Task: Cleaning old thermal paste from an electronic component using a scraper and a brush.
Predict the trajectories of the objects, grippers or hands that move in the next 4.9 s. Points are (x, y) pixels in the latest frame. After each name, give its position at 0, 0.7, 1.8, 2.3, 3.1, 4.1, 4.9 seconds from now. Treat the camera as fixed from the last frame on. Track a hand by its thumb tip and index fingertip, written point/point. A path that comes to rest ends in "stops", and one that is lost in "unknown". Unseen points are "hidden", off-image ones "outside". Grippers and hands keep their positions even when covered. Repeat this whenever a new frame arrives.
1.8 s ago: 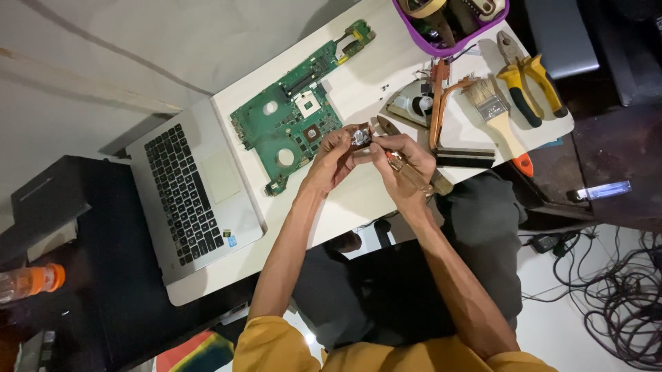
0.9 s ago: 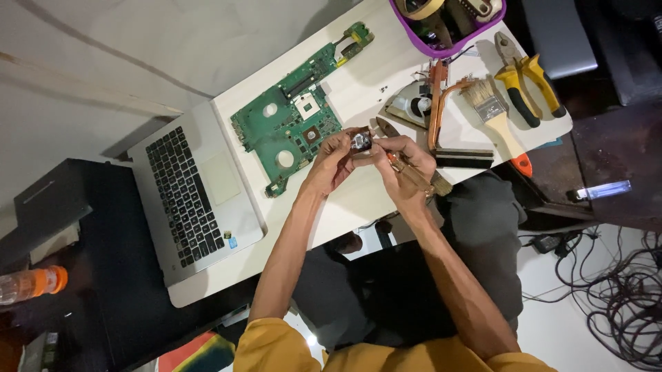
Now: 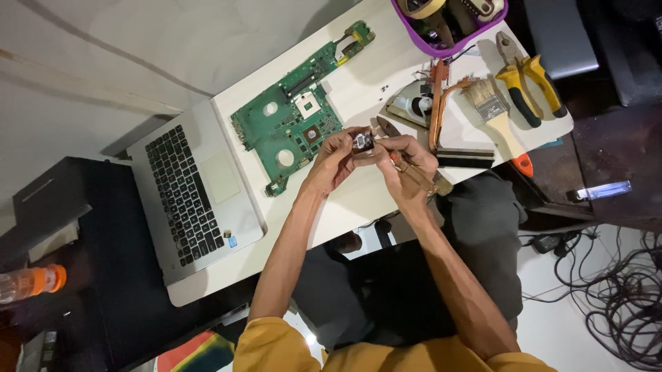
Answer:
right hand: (380, 147)/(382, 145) (381, 146)/(382, 145) (380, 146)/(383, 145) (380, 148)/(383, 145) (374, 148)/(377, 147) (375, 147)/(376, 144) (392, 138)/(386, 131)

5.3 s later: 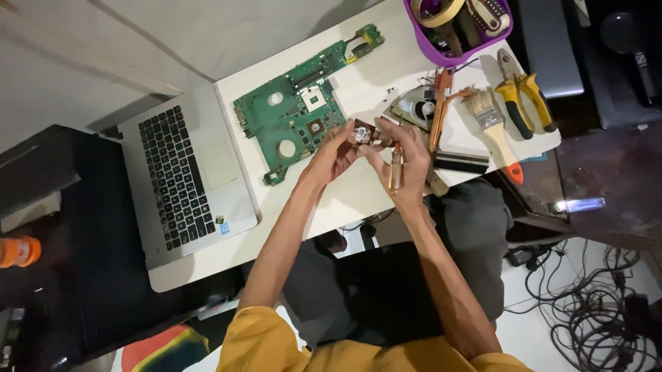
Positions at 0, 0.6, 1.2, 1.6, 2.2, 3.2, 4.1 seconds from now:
screwdriver with clear amber handle: (396, 168) (388, 151) (403, 145) (405, 163) (401, 165) (412, 162) (408, 168)
left hand: (349, 125)/(356, 134) (360, 109)/(375, 106) (355, 114)/(373, 114) (350, 113)/(372, 111) (353, 114)/(373, 113) (361, 117)/(381, 115) (359, 118)/(379, 114)
right hand: (362, 144)/(381, 120) (359, 133)/(377, 117) (395, 130)/(389, 117) (388, 139)/(385, 130) (377, 144)/(376, 135) (385, 140)/(380, 145) (381, 144)/(381, 146)

